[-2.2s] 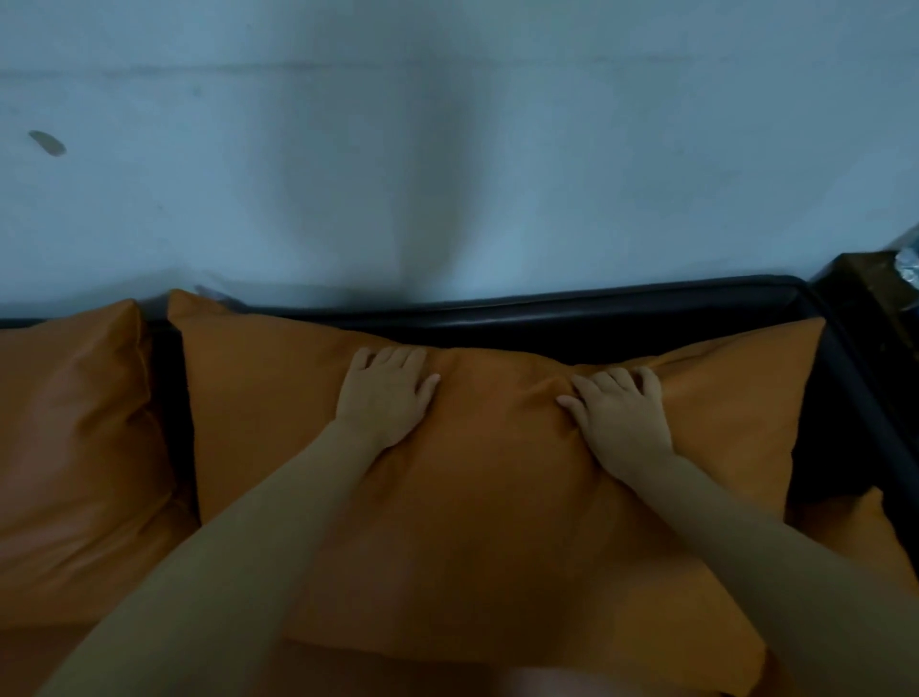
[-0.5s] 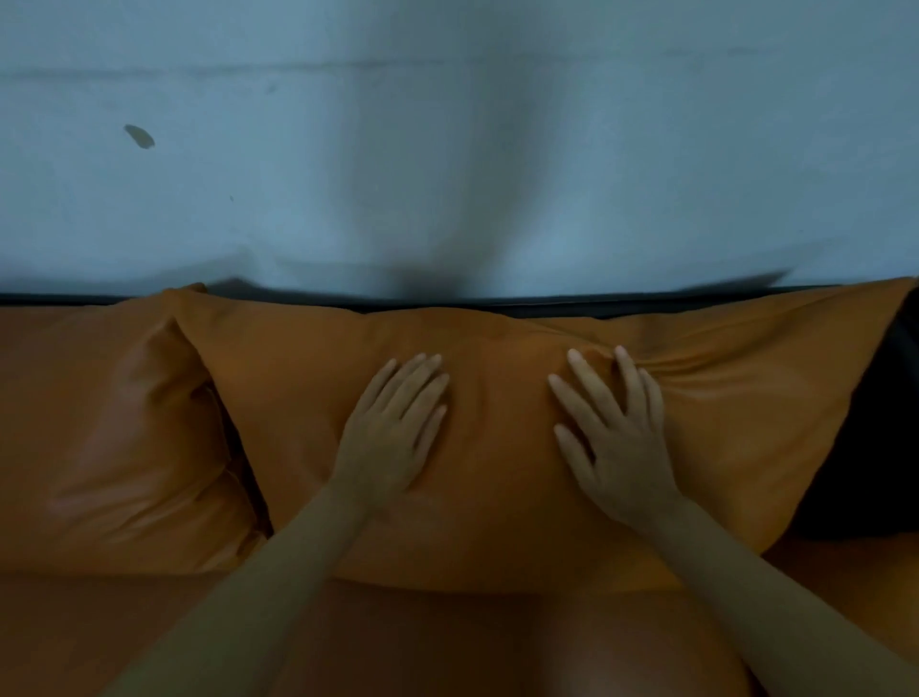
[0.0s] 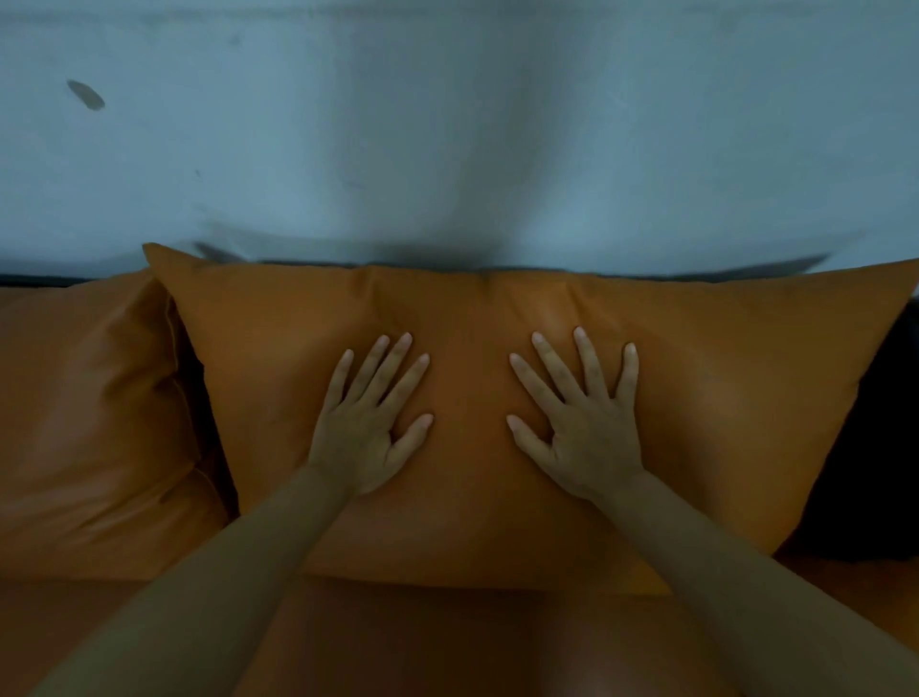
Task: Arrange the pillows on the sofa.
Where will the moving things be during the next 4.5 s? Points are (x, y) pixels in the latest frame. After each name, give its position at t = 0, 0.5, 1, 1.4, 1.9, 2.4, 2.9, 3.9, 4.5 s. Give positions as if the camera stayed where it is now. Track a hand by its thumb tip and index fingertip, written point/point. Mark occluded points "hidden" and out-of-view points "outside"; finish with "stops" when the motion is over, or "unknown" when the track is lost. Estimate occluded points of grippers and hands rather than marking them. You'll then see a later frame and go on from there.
large orange leather pillow: (510, 428) (499, 431) (503, 416) (498, 422) (475, 409) stops
left hand: (425, 411)/(419, 356) (423, 431)/(413, 375) (449, 489)/(431, 424) (445, 515)/(429, 445) (486, 635)/(490, 550) outside outside outside outside
right hand: (512, 415)/(519, 356) (518, 455)/(517, 403) (503, 498)/(513, 436) (504, 526)/(514, 461) (593, 662)/(593, 575) outside outside outside outside

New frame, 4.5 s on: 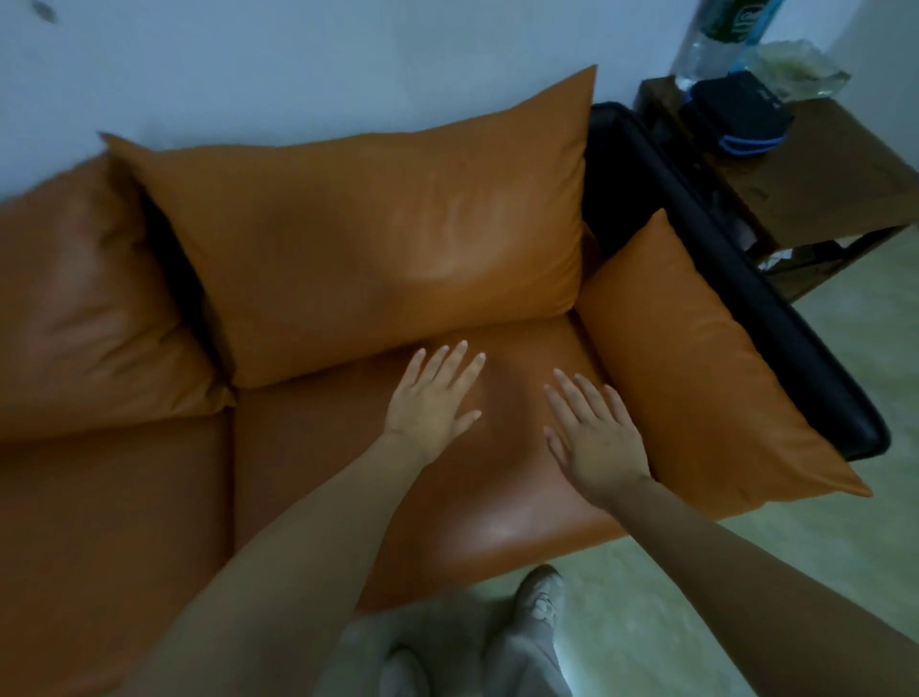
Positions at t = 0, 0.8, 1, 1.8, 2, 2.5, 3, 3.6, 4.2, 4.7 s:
left hand: (482, 402)/(481, 344) (93, 527)/(56, 486) outside outside outside outside outside outside outside outside
right hand: (549, 428)/(553, 395) (170, 479)/(175, 446) (57, 529)/(65, 493) outside outside outside outside outside outside outside

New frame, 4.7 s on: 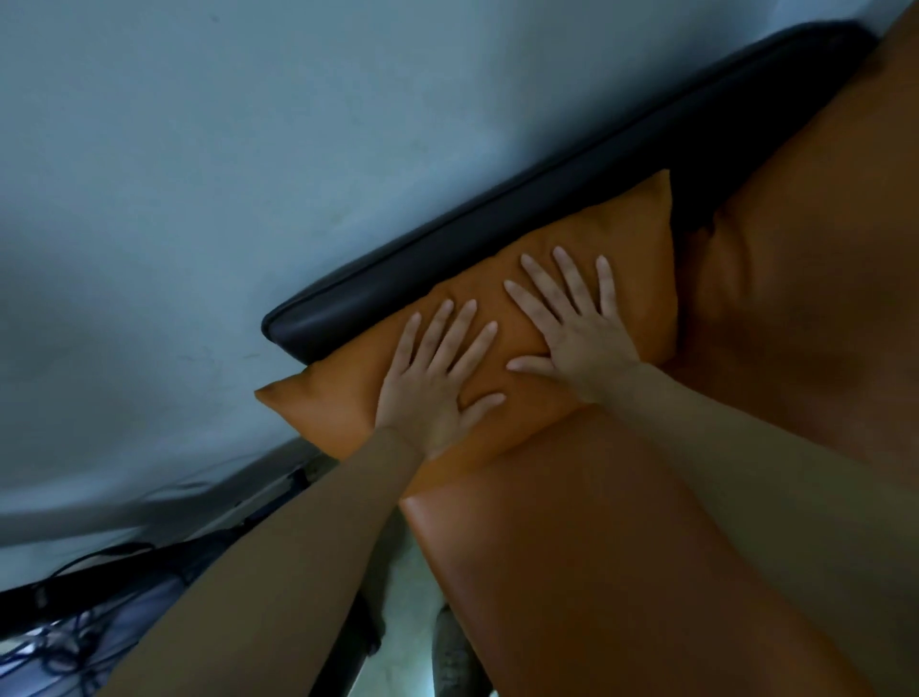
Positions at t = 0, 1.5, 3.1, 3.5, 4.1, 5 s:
small orange leather pillow: (491, 342) (426, 291) (426, 291) (426, 291) hidden hidden
left hand: (501, 392)/(486, 320) (630, 571)/(636, 521) unknown
right hand: (507, 357)/(513, 282) (650, 598)/(673, 561) outside outside outside outside

